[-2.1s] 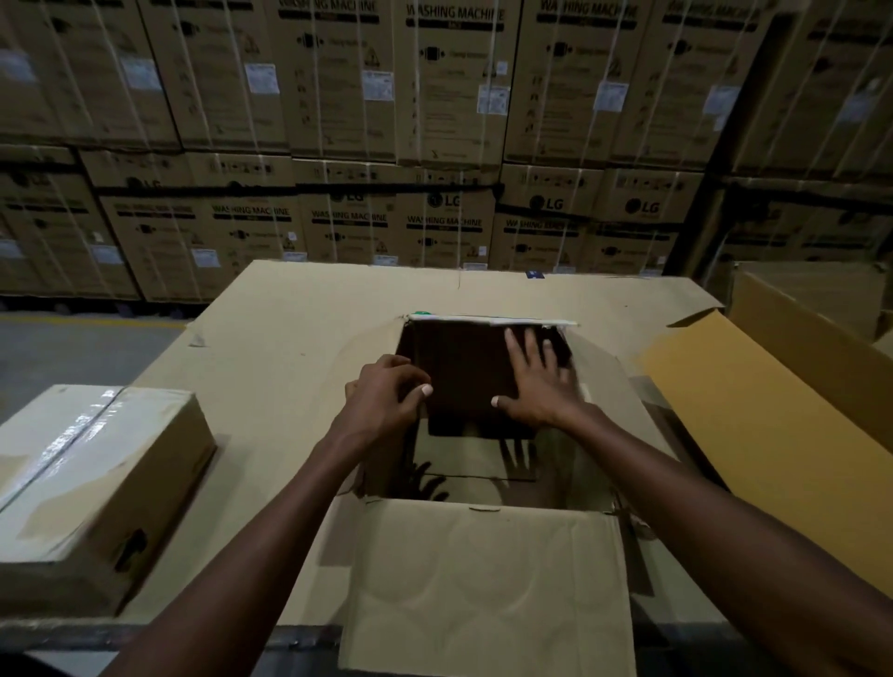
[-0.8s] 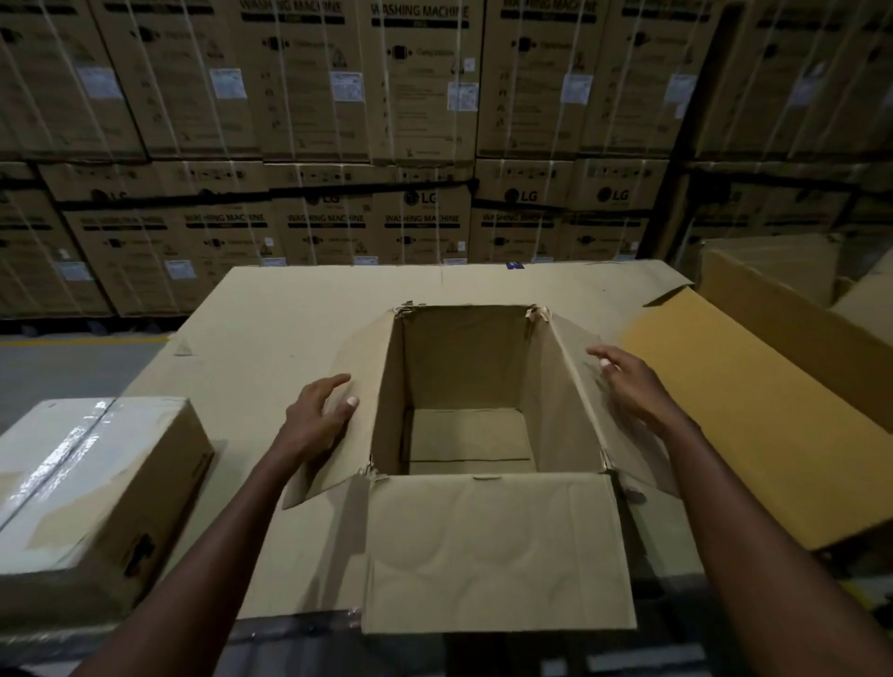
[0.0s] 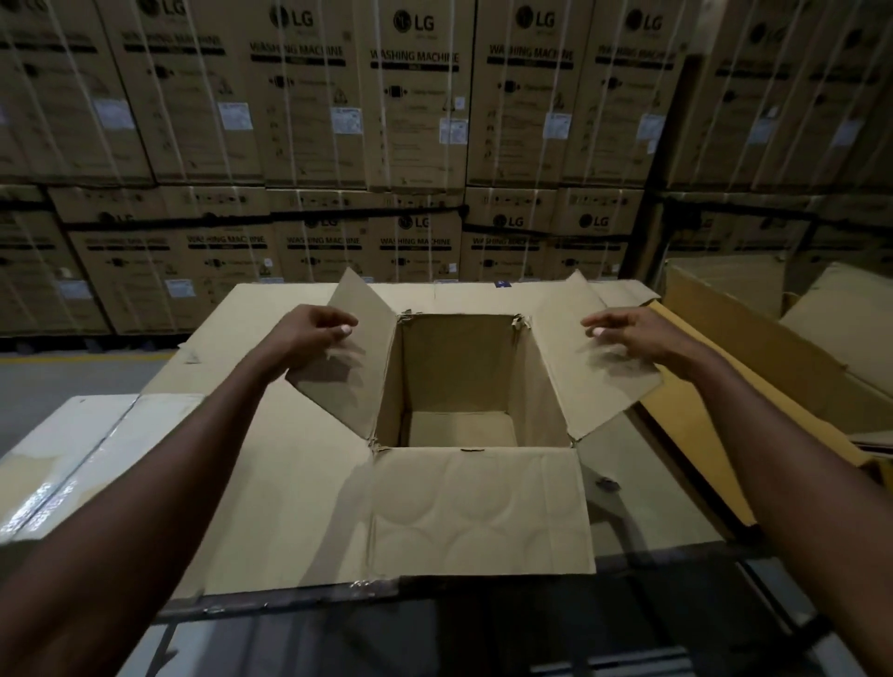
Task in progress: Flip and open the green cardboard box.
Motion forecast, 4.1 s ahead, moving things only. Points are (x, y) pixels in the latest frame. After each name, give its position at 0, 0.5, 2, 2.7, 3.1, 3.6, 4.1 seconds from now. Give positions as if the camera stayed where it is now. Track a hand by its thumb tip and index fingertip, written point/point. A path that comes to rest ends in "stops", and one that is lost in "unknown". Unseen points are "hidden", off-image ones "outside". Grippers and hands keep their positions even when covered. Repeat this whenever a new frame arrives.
green cardboard box with brown interior: (465, 408) (465, 411) (709, 268) outside outside outside outside
left hand: (349, 326)/(358, 320) (410, 324)/(399, 339) (736, 90)/(728, 147) outside outside outside outside
right hand: (598, 333)/(584, 322) (557, 325)/(559, 341) outside outside outside outside outside

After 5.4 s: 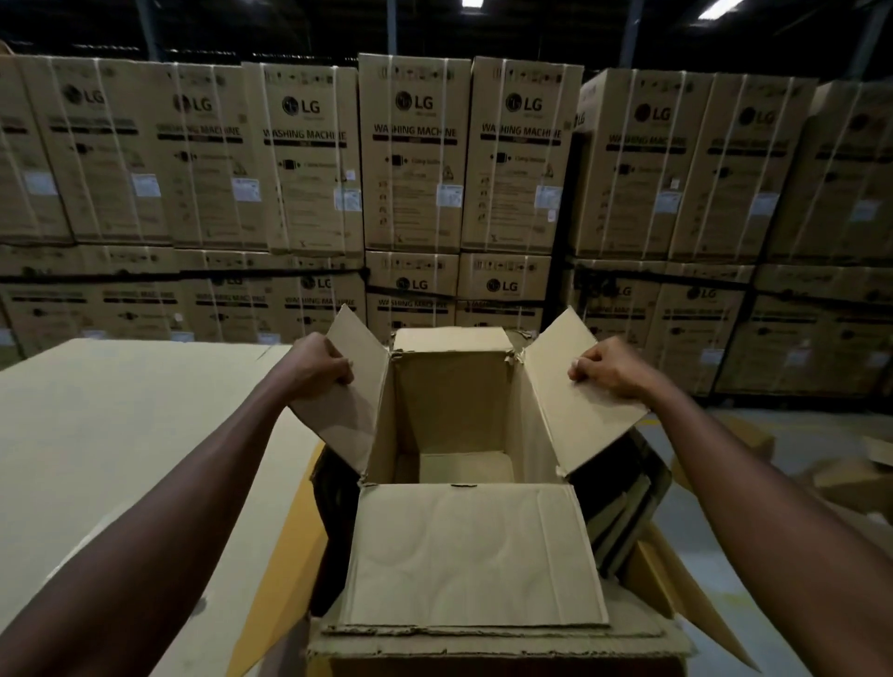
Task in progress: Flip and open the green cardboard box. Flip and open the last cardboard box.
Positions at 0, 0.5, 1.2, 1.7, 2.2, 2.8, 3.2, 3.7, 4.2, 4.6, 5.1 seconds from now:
left hand: (353, 367)/(348, 376) (342, 366)/(340, 384) (343, 394)/(341, 413) (300, 465)/(319, 472) outside outside outside outside outside outside outside
right hand: (576, 362)/(572, 377) (585, 371)/(582, 383) (596, 393)/(590, 408) (479, 425)/(471, 427) (108, 640)/(93, 646) outside outside outside outside outside outside

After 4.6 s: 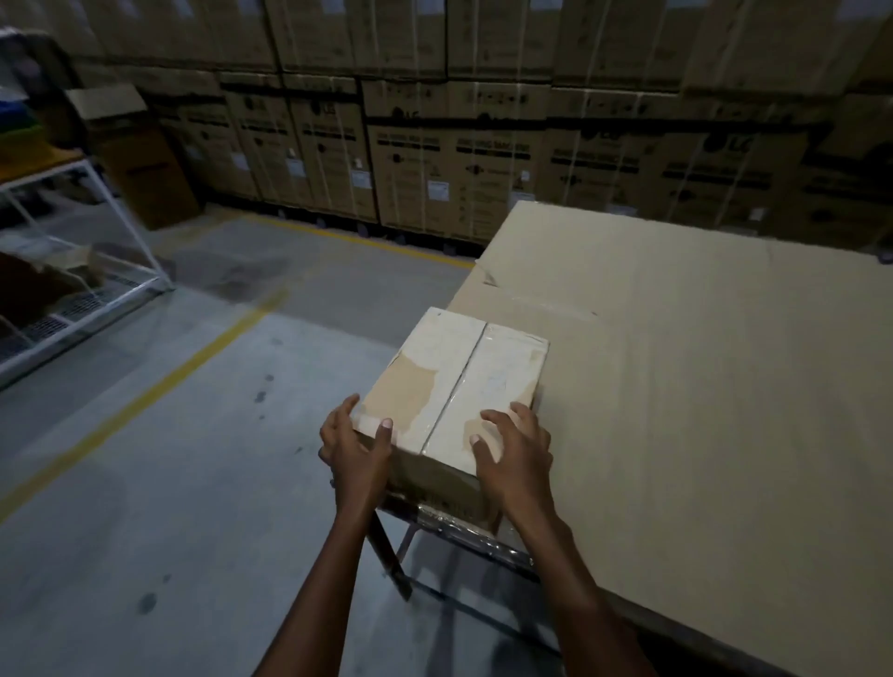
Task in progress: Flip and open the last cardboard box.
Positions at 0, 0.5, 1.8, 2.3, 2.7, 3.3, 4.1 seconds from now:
small brown and white cardboard box: (453, 408) (457, 403) (563, 432) (517, 419) (543, 439) (546, 439) (561, 443)
left hand: (385, 422)/(361, 398) (333, 429)/(367, 437) (476, 472)/(488, 450) (510, 486)/(517, 444) (543, 501)/(552, 473) (481, 455)/(470, 428) (466, 437)/(459, 421)
right hand: (477, 437)/(480, 416) (397, 456)/(422, 407) (609, 461)/(614, 461) (615, 520)/(601, 519) (661, 518)/(633, 518) (496, 470)/(494, 456) (662, 487)/(671, 479)

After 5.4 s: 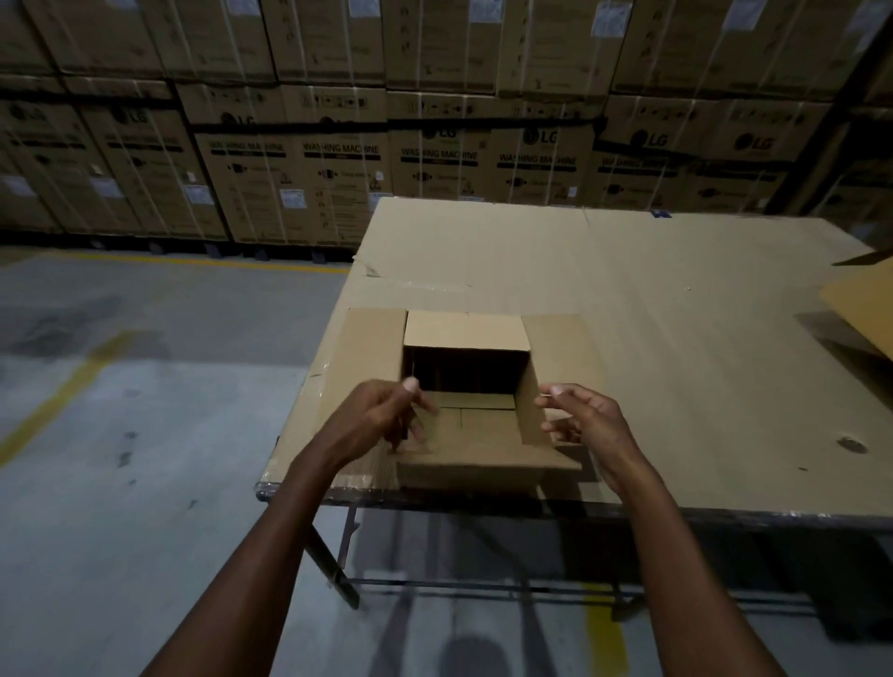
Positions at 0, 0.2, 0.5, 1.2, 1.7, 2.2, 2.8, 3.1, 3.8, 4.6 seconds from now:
left hand: (413, 376)/(430, 406) (437, 433)/(439, 459) (442, 455)/(437, 470) (456, 387)/(458, 389) (457, 323)/(445, 284) (453, 328)/(449, 305) (436, 348)/(428, 336) (420, 357)/(417, 349) (371, 357)/(376, 346) (413, 332)/(403, 352)
right hand: (555, 391)/(542, 390) (499, 465)/(499, 430) (494, 464)/(494, 443) (480, 401)/(482, 376) (475, 332)/(488, 285) (469, 337)/(475, 307) (550, 348)/(537, 335) (581, 365)/(568, 351) (523, 342)/(514, 327) (542, 337)/(539, 348)

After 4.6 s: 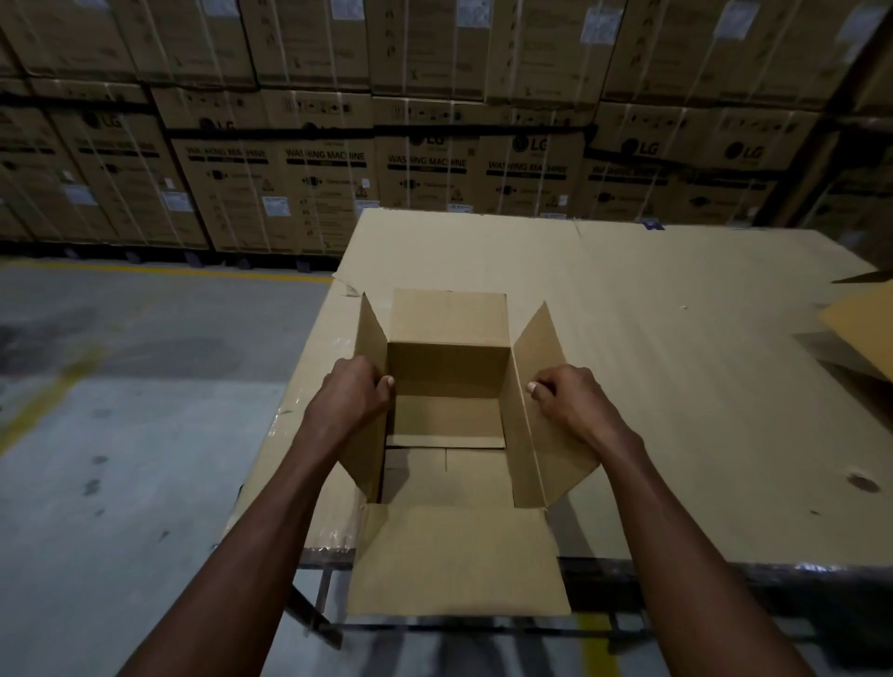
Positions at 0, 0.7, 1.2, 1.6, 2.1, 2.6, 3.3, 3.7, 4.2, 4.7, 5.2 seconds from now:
small brown and white cardboard box: (448, 436) (662, 463) outside outside outside outside outside outside outside outside outside
left hand: (387, 378)/(377, 401) (618, 365)/(597, 382) outside outside outside outside outside outside outside outside outside
right hand: (533, 382)/(529, 393) (813, 475)/(797, 489) outside unknown

